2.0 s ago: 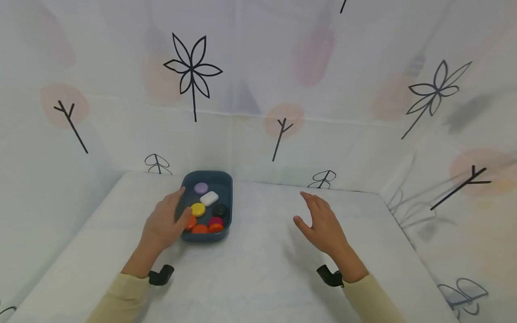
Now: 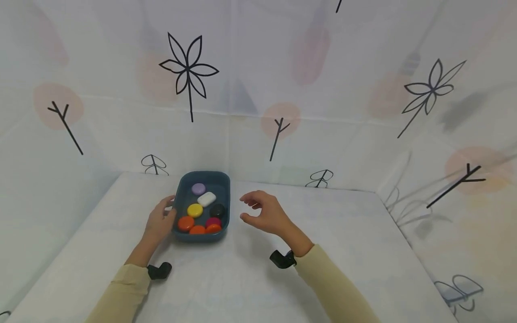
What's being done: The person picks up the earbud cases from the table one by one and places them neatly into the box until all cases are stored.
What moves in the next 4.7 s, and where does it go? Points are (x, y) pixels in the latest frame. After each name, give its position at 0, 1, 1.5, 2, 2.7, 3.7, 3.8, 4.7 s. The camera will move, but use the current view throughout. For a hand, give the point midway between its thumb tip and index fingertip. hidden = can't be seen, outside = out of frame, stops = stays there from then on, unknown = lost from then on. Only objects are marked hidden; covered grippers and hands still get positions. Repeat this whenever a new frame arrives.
round orange earbud case: (213, 229) (213, 229) (210, 228) (210, 228) (210, 227) (207, 213) (209, 212) (233, 204)
right hand: (249, 209) (217, 221) (214, 229) (215, 230) (214, 230) (212, 212) (213, 210) (238, 201)

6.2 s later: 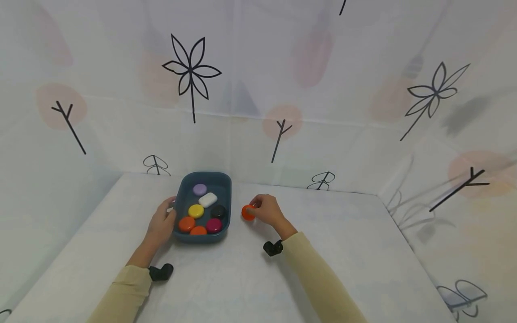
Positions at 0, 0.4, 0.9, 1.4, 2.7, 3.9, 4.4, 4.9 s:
right hand: (256, 209) (256, 210) (259, 210) (258, 208) (228, 203) (202, 228) (204, 231) (206, 230)

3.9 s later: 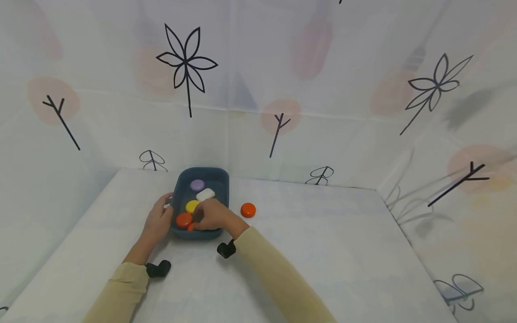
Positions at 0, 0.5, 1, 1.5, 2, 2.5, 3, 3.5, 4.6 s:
round orange earbud case: (194, 227) (194, 226) (194, 226) (195, 226) (194, 225) (193, 219) (193, 214) (201, 205) (236, 198)
right hand: (199, 225) (201, 227) (203, 227) (203, 226) (201, 226) (199, 218) (199, 211) (208, 203) (244, 195)

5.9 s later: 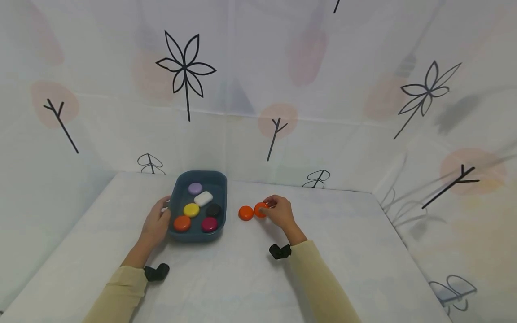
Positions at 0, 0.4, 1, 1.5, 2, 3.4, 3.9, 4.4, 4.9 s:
right hand: (269, 206) (269, 209) (270, 210) (270, 206) (263, 202) (228, 202) (214, 210) (208, 217) (211, 220)

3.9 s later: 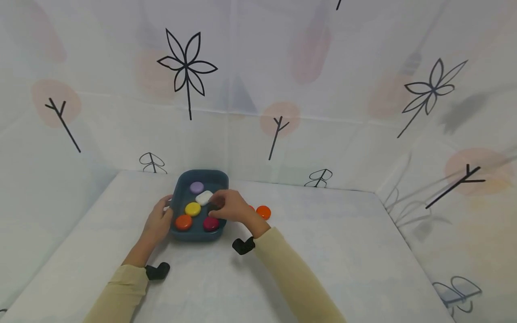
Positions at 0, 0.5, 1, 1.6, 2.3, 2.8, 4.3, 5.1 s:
round magenta earbud case: (211, 223) (211, 223) (211, 223) (207, 223) (207, 223) (206, 222) (204, 218) (206, 211)
right hand: (216, 209) (209, 216) (212, 220) (214, 224) (214, 225) (214, 226) (207, 220) (208, 215)

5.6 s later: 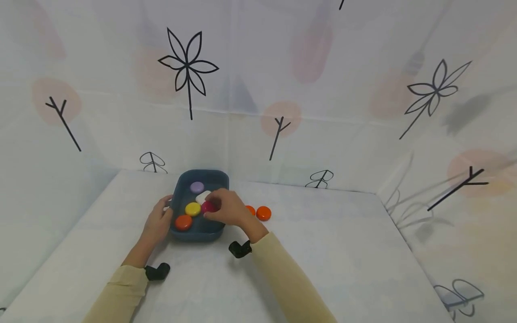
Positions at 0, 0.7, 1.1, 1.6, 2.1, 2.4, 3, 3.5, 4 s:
round magenta earbud case: (208, 207) (224, 202) (237, 201) (253, 202) (268, 204) (274, 207) (278, 212) stops
right hand: (212, 209) (228, 203) (241, 201) (257, 201) (272, 204) (277, 208) (282, 212) stops

